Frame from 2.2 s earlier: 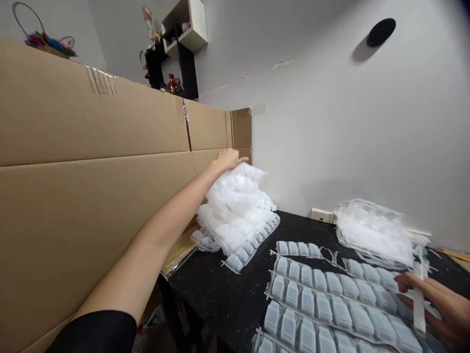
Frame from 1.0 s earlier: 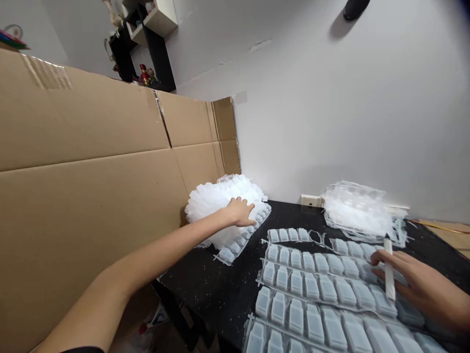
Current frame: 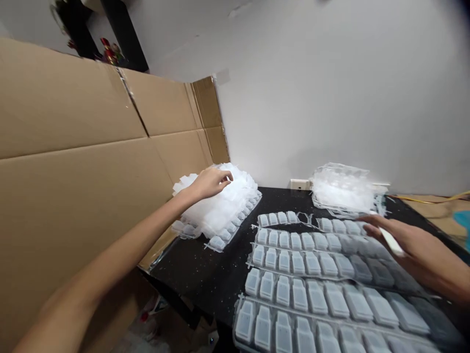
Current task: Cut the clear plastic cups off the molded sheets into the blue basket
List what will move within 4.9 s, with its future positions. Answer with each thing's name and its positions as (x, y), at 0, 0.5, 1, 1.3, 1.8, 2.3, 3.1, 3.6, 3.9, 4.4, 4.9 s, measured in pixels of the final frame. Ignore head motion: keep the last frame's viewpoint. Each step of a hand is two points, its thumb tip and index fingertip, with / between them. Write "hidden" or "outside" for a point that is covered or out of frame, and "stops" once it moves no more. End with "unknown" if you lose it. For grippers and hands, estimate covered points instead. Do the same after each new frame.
white craft knife: (433, 270) outside hidden hidden hidden outside outside outside outside outside outside
molded sheet of clear cups: (323, 277) (323, 277) (323, 277) (323, 277) (323, 277) (323, 277) (323, 277) (323, 277) (335, 286) (324, 263) (324, 263)
bunch of cut clear cups: hidden hidden hidden hidden hidden hidden hidden hidden (344, 252) (317, 241) (292, 231)
left hand: (231, 184)/(231, 183) (289, 331)/(321, 305) outside outside (439, 289)/(437, 289) outside (409, 299)/(406, 310) outside (354, 253)/(354, 264) outside/(366, 340) (315, 233)/(308, 238)

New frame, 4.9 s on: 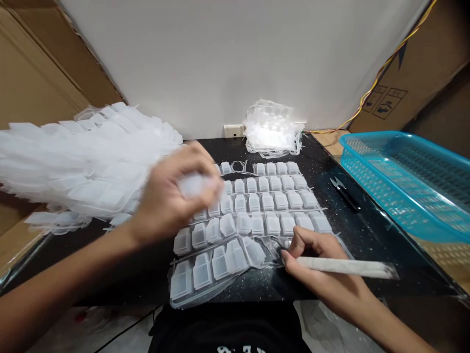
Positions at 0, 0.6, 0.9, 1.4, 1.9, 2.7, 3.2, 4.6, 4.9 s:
white craft knife: (341, 266) (320, 263) (312, 261) (312, 266) (344, 248) (309, 260) (318, 256) (178, 238) (224, 194)
molded sheet of clear cups: (246, 218) (246, 218) (246, 218) (241, 217) (232, 210) (220, 222) stops
bunch of cut clear cups: (194, 185) (197, 194) (198, 198) (201, 205) (222, 230) (182, 186) (150, 151) (174, 161) (175, 162)
single clear plastic cup: hidden hidden hidden hidden hidden hidden (133, 290) (131, 265) (185, 203)
left hand: (225, 180)/(218, 189) (259, 261)/(252, 255) (252, 258)/(253, 257) (231, 198)/(225, 204) (244, 245)/(243, 238) (253, 273)/(254, 263) (162, 137)/(159, 147) (172, 147)/(180, 151) (174, 145)/(180, 153)
right hand: (284, 254)/(300, 263) (267, 255)/(283, 264) (263, 255)/(278, 265) (263, 254)/(278, 264) (266, 249)/(290, 251) (262, 257)/(277, 263) (263, 251)/(276, 260) (140, 264)/(143, 248) (190, 204)/(198, 194)

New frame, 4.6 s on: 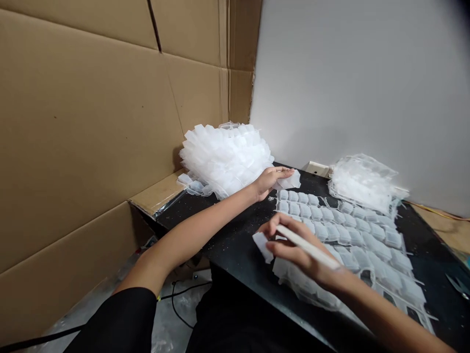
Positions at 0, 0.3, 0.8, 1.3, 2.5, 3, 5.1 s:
white craft knife: (307, 246) (361, 232) (357, 226) (354, 222) (367, 223) (366, 222) outside
molded sheet of clear cups: (345, 240) (345, 240) (345, 240) (345, 240) (345, 240) (345, 240) (333, 250)
bunch of cut clear cups: (289, 180) (289, 181) (314, 213) (318, 211) (323, 212) (320, 212) hidden
single clear plastic cup: (263, 245) (312, 221) (323, 225) (333, 236) (318, 266) (318, 266) hidden
left hand: (299, 172)/(293, 174) (298, 170)/(295, 176) (327, 203)/(321, 205) (323, 215)/(325, 201) (324, 215)/(325, 198) (304, 184)/(317, 191) (338, 213)/(340, 204)
right hand: (269, 248)/(272, 237) (320, 224)/(321, 218) (328, 209)/(325, 205) (340, 215)/(342, 211) (331, 213)/(342, 211) (336, 210)/(344, 212) outside/(465, 277)

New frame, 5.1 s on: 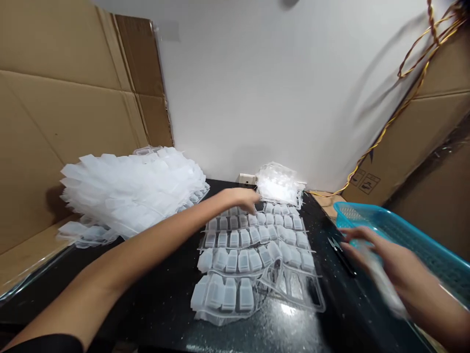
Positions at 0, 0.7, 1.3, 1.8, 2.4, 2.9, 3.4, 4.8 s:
white craft knife: (380, 279) (297, 213) (309, 241) (271, 257) (273, 263) (260, 251) (256, 252) (241, 251)
molded sheet of clear cups: (257, 255) (258, 243) (249, 231) stops
bunch of cut clear cups: hidden hidden hidden hidden (220, 227) hidden hidden (200, 242)
left hand: (258, 218)/(261, 209) (217, 201)/(227, 195) (239, 249)/(241, 245) (234, 270)/(240, 266) (231, 239)/(231, 243) (222, 266)/(228, 261) (213, 267)/(222, 265) (197, 237)/(201, 239)
right hand: (327, 243)/(328, 242) (294, 209)/(294, 204) (275, 233)/(283, 236) (241, 260)/(257, 263) (242, 263)/(258, 270) (233, 256)/(246, 259) (226, 258)/(241, 258) (216, 258)/(227, 259)

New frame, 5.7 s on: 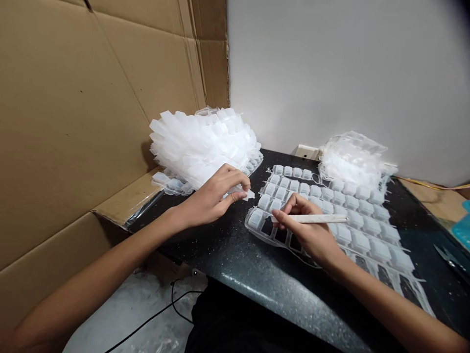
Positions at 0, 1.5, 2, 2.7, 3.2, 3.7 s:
white craft knife: (313, 218) (420, 252) (395, 251) (406, 242) (397, 247) (383, 262)
bunch of cut clear cups: (239, 192) (342, 222) (333, 226) (336, 220) (333, 219) (330, 218)
left hand: (247, 194)/(250, 197) (352, 232)/(340, 220) (341, 245)/(331, 223) (342, 247)/(331, 217) (338, 224)/(327, 214) (338, 227)/(322, 208)
right hand: (272, 213)/(285, 219) (355, 218)/(348, 216) (348, 219)/(342, 217) (357, 216)/(357, 208) (351, 220)/(351, 210) (334, 230)/(336, 215)

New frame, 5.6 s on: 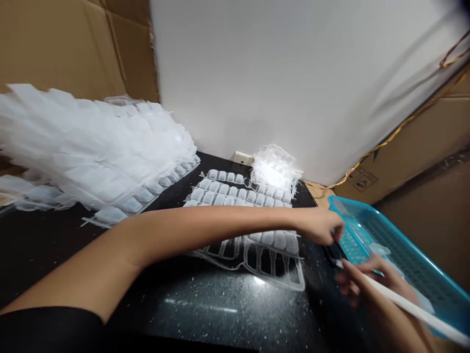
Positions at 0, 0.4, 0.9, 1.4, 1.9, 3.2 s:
white craft knife: (400, 300) (341, 262) (343, 261) (329, 254) (329, 257) (315, 254)
left hand: (327, 240)/(339, 244) (295, 247)/(301, 247) (303, 177)/(299, 183) (284, 246)/(284, 246) (286, 239)/(286, 244) (271, 239)/(268, 245)
right hand: (332, 260)/(345, 272) (302, 247)/(317, 257) (304, 249)/(320, 259) (292, 244)/(306, 251) (293, 247)/(306, 256) (279, 245)/(291, 253)

